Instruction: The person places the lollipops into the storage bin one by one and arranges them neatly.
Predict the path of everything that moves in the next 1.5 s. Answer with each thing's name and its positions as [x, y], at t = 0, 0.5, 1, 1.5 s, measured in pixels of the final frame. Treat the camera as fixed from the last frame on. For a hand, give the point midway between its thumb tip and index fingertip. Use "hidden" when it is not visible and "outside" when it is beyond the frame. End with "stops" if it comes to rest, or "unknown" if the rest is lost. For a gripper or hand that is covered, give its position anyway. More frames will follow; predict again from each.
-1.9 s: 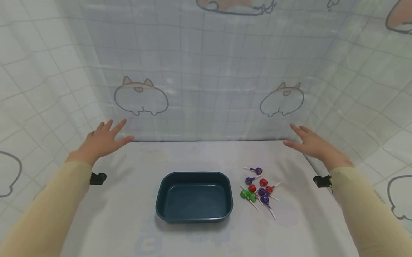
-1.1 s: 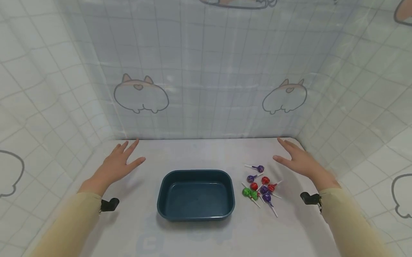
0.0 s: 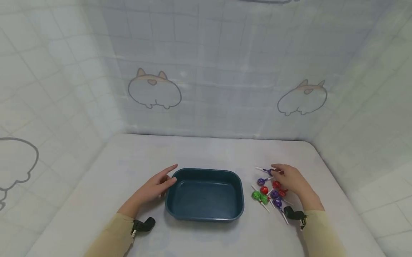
purple lollipop: [270, 171] [270, 170] [272, 161] [253, 163]
right hand: [267, 170] [266, 173] [267, 163] [247, 164]

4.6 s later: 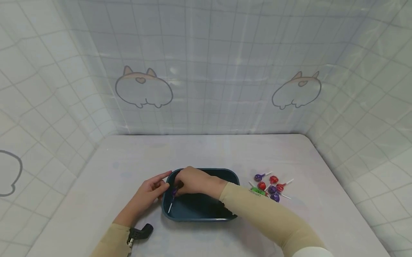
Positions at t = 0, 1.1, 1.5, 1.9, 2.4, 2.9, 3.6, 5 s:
purple lollipop: [259, 177] [259, 177] [259, 177] [259, 177] [260, 176] [257, 165] [248, 158] [203, 173]
right hand: [167, 194] [240, 161] [251, 171] [251, 179] [251, 181] [247, 168] [238, 160] [195, 174]

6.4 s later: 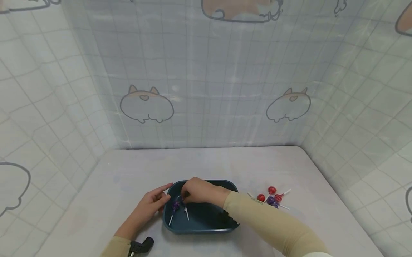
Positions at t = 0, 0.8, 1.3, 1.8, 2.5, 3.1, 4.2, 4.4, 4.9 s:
right hand: [177, 202] [172, 202] [180, 189] [205, 179] [241, 180] [264, 195] [266, 212] [267, 206] [270, 198]

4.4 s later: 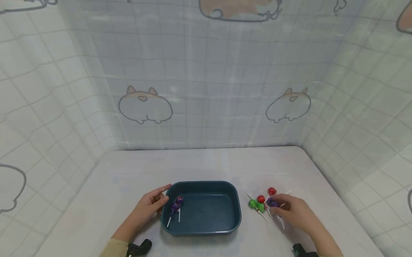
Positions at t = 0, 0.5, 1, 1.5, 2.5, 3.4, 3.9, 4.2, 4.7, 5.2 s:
purple lollipop: [276, 206] [277, 201] [267, 191] [245, 182] [194, 192] [185, 206] stops
right hand: [266, 208] [269, 200] [261, 190] [238, 182] [187, 194] [179, 208] [176, 209] [177, 208] [177, 201] [188, 186]

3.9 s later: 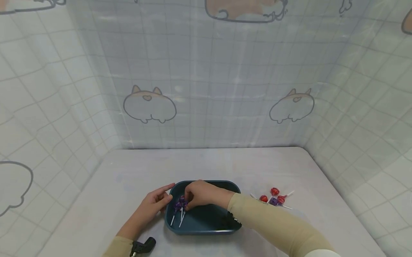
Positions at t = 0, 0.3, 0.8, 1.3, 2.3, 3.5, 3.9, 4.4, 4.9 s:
purple lollipop: [274, 202] [274, 202] [274, 202] [274, 202] [274, 202] [274, 200] [274, 200] [272, 192] [264, 177]
right hand: [180, 208] [181, 207] [181, 200] [193, 186] [251, 182] [268, 202] [267, 203] [263, 193] [255, 177]

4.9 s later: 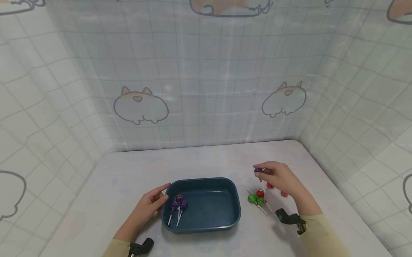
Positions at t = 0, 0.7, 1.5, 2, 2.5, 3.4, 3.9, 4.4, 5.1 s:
purple lollipop: [258, 172] [254, 171] [239, 177] [228, 181] [207, 185] [189, 198] stops
right hand: [250, 173] [246, 172] [232, 178] [220, 182] [201, 187] [183, 199] [182, 200] [181, 200] [184, 195]

